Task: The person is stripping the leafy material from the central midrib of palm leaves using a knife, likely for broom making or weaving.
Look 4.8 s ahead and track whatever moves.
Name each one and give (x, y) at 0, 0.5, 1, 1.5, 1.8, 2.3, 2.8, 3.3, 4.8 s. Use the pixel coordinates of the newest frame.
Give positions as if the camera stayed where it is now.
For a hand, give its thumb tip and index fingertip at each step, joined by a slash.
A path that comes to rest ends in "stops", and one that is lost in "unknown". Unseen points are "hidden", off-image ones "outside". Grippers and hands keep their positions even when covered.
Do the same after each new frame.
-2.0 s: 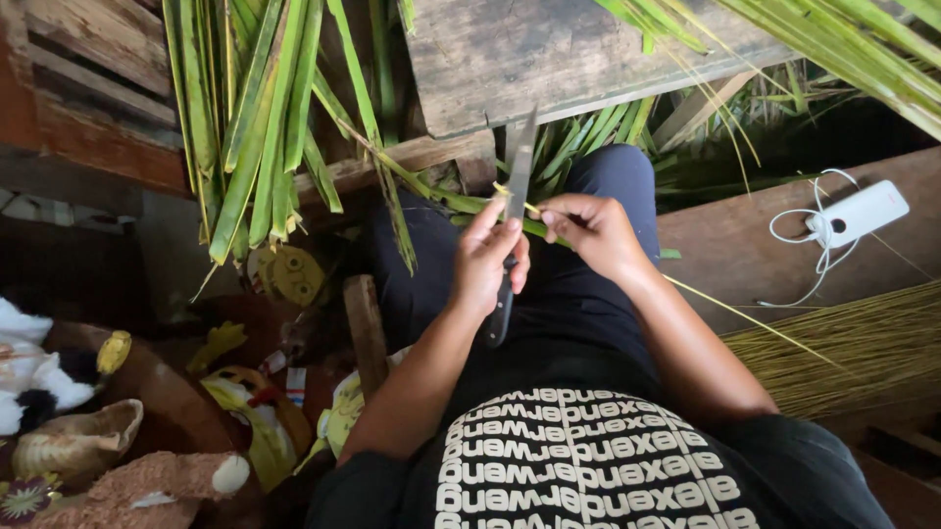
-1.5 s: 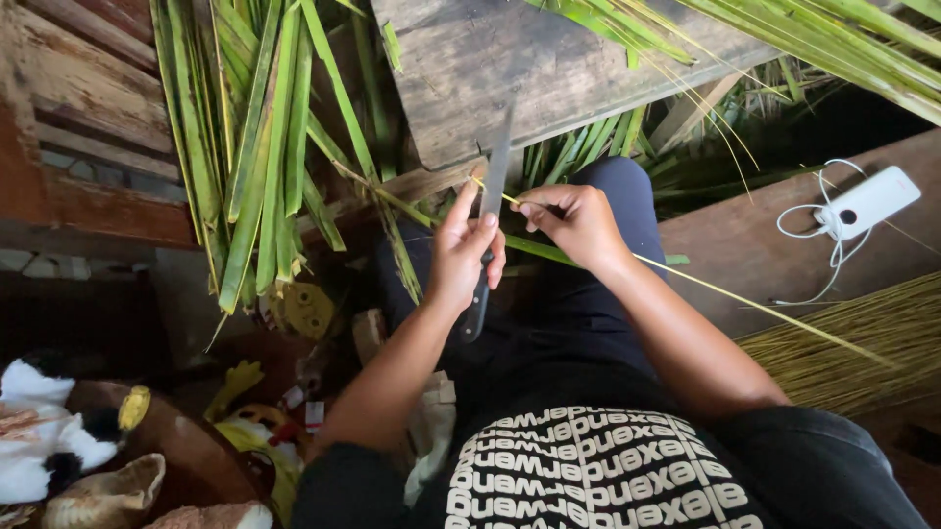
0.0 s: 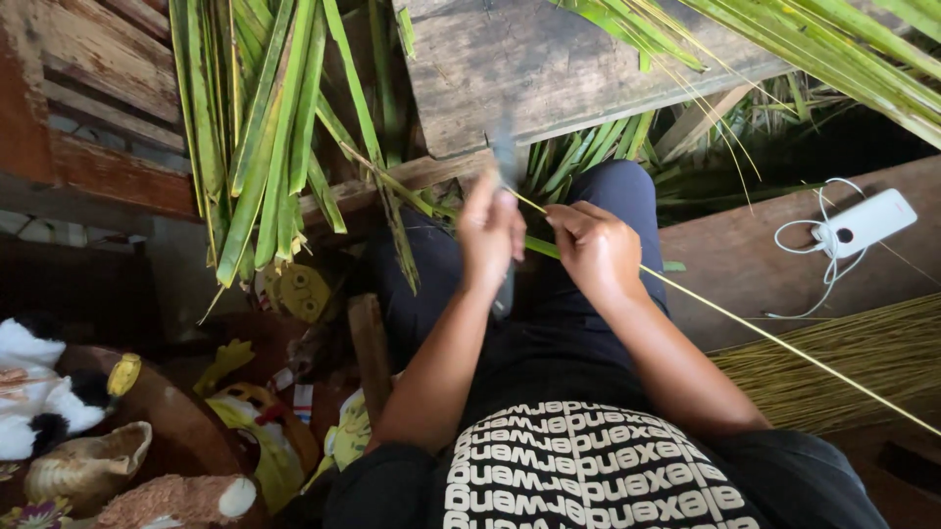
black-handled knife: (504, 217) (529, 226) (541, 240) (526, 230) (546, 245) (534, 238) (517, 232) (525, 234) (419, 265)
thin yellow palm midrib: (713, 306) (707, 311) (639, 280) (652, 288) (641, 281) (646, 287) (657, 300) (687, 327) (607, 156)
left hand: (505, 195)/(494, 165) (531, 222)/(526, 183) (546, 240)/(534, 191) (526, 226)/(524, 191) (550, 244)/(545, 198) (536, 233)/(532, 196) (523, 224)/(516, 189) (529, 229)/(522, 196) (434, 271)/(425, 247)
right hand: (558, 223)/(548, 218) (555, 223)/(547, 213) (562, 225)/(555, 223) (559, 228)/(549, 222) (562, 224)/(551, 228) (554, 225)/(546, 222) (559, 236)/(553, 232) (545, 221)/(539, 217) (452, 297)/(447, 297)

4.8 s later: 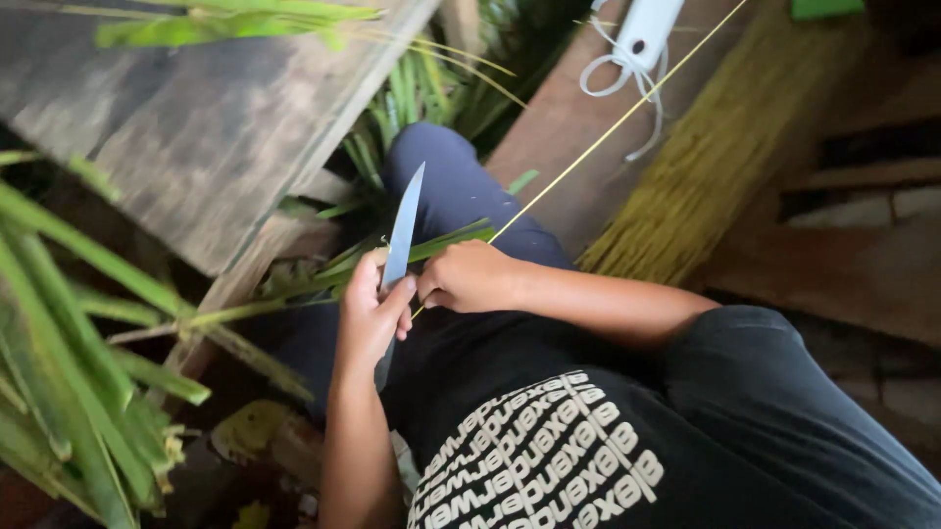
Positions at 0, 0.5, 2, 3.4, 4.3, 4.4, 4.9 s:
black-handled knife: (396, 273) (426, 246) (487, 256) (464, 214) (496, 249) (504, 251) (507, 257)
thin yellow palm midrib: (581, 157) (577, 83) hidden hidden hidden hidden hidden
long green palm leaflet: (81, 247) (81, 247) (81, 247) (397, 100) (405, 141) (403, 144) (423, 144)
left hand: (410, 279)/(401, 254) (445, 260)/(430, 225) (506, 277)/(487, 226) (475, 222)/(473, 207) (499, 247)/(490, 212) (506, 253)/(499, 220) (509, 261)/(502, 224)
right hand: (430, 304)/(425, 304) (459, 247)/(449, 244) (514, 251)/(516, 241) (448, 225)/(444, 216) (535, 249)/(528, 247) (536, 251)/(531, 247) (533, 258)/(530, 251)

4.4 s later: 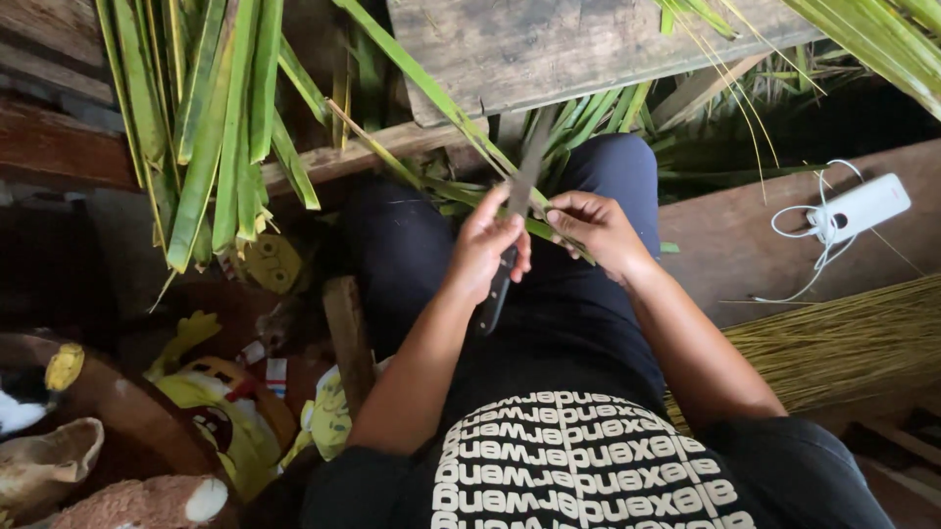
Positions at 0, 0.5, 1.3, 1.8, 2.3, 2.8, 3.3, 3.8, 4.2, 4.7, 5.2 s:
black-handled knife: (516, 216) (519, 222) (529, 234) (529, 221) (496, 210) (523, 219) (493, 211) (492, 186) (503, 202) (472, 196) (495, 200)
long green palm leaflet: (421, 79) (442, 81) (450, 76) (446, 76) (435, 76) (437, 79) (426, 79) (415, 75) (382, 82) (355, 101) (361, 100)
left hand: (519, 218)/(512, 182) (521, 227)/(515, 186) (529, 237)/(527, 193) (525, 228)/(525, 194) (502, 204)/(494, 170) (525, 223)/(514, 176) (500, 201)/(493, 167) (495, 197)/(476, 161) (504, 205)/(479, 165) (472, 197)/(455, 164) (498, 206)/(479, 171)
right hand: (550, 217)/(545, 213) (547, 224)/(544, 217) (552, 208)/(550, 214) (553, 209)/(553, 221) (549, 238)/(545, 248) (535, 205)/(530, 203) (545, 223)/(537, 223) (534, 215)/(519, 195) (534, 198)/(522, 193) (544, 205)/(532, 205) (513, 188)/(505, 181)

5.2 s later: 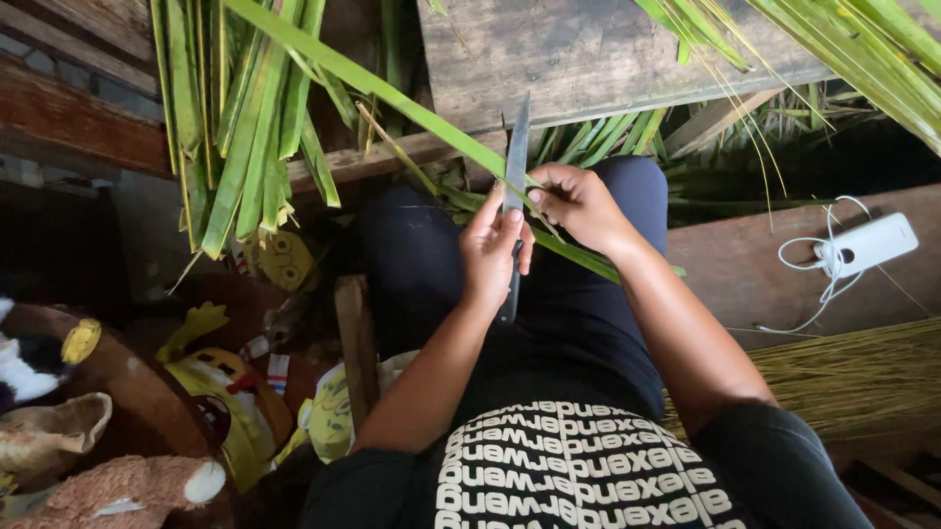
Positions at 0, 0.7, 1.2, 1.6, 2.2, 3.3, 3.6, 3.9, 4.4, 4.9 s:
black-handled knife: (513, 209) (497, 202) (473, 201) (495, 207) (497, 205) (472, 200) (499, 204) (503, 208) (484, 199) (486, 200)
long green palm leaflet: (397, 101) (363, 98) (375, 126) (396, 133) (398, 132) (445, 159) (480, 170) (473, 165) (501, 184) (519, 194)
left hand: (516, 214)/(500, 180) (502, 208)/(479, 174) (475, 201)/(449, 169) (499, 210)/(474, 177) (500, 208)/(478, 172) (473, 201)/(450, 167) (502, 215)/(480, 178) (505, 215)/(483, 176) (488, 206)/(467, 173) (488, 209)/(468, 172)
right hand: (532, 198)/(525, 191) (528, 196)/(521, 194) (528, 199)/(521, 203) (516, 189)/(509, 189) (514, 181)/(504, 180) (524, 194)/(525, 204) (519, 190)/(517, 194) (523, 194)/(523, 198) (538, 204)/(534, 209) (527, 204)/(523, 205)

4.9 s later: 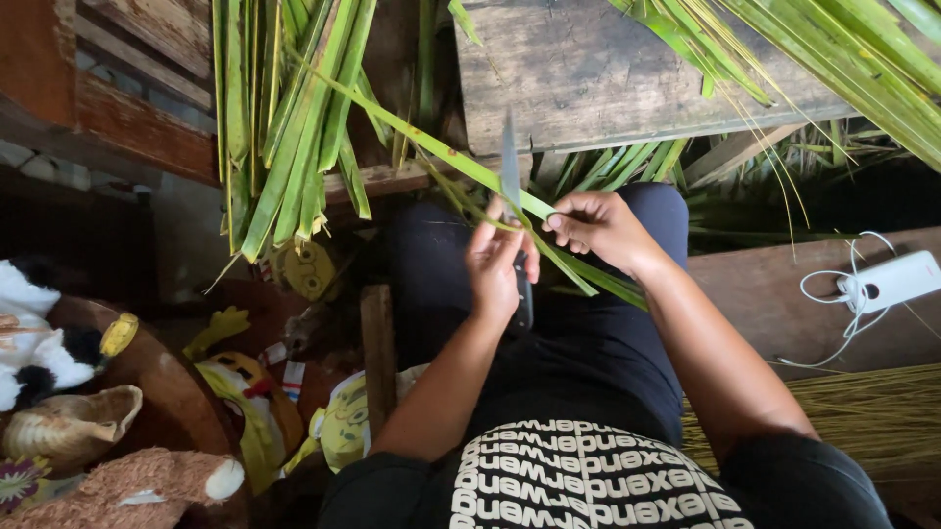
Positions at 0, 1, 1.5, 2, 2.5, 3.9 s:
black-handled knife: (515, 219) (513, 222) (527, 222) (525, 223) (524, 224) (479, 233)
long green palm leaflet: (547, 215) (566, 220) (565, 220) (561, 214) (565, 212) (559, 197)
left hand: (516, 228)/(498, 191) (514, 224)/(498, 191) (531, 231)/(516, 191) (531, 230)/(520, 189) (528, 231)/(515, 195) (476, 239)/(482, 197)
right hand: (554, 224)/(550, 225) (539, 212)/(530, 206) (543, 207)/(531, 203) (535, 210)/(530, 210) (531, 216)/(533, 212) (570, 215)/(578, 211)

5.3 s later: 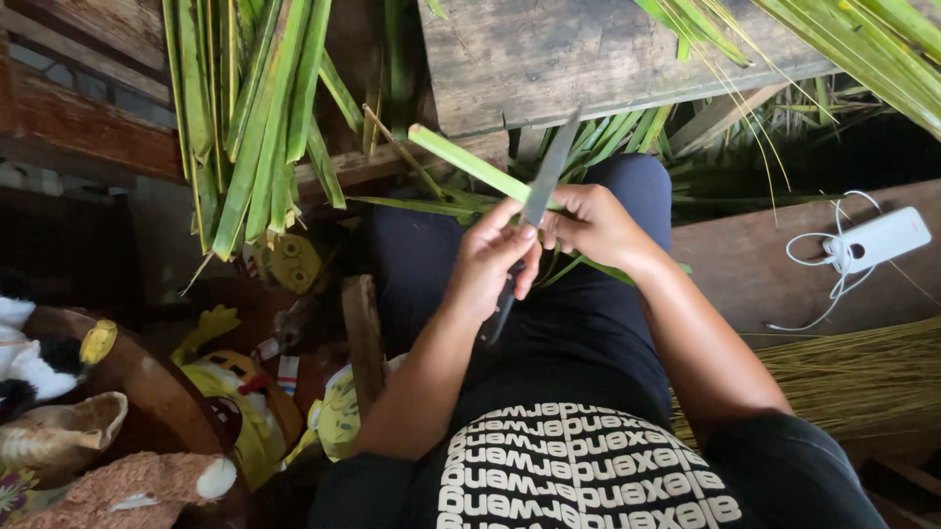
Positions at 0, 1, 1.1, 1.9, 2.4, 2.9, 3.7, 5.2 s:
black-handled knife: (528, 226) (522, 222) (509, 219) (487, 209) (468, 193) (535, 236) (532, 246) (532, 235)
long green palm leaflet: (588, 223) (507, 191) (478, 177) (412, 154) (379, 141) (404, 119) (392, 155) (420, 129)
left hand: (534, 231)/(532, 188) (526, 228)/(529, 198) (515, 218)/(517, 196) (492, 209)/(489, 190) (469, 196)/(463, 169) (536, 239)/(529, 184) (533, 247)/(526, 193) (538, 229)/(526, 188)
right hand: (541, 222)/(536, 233) (546, 212)/(538, 216) (547, 217)/(541, 220) (565, 214)/(559, 221) (561, 219)/(566, 237) (555, 207)/(553, 210) (547, 201)/(555, 216) (550, 206)/(545, 205)

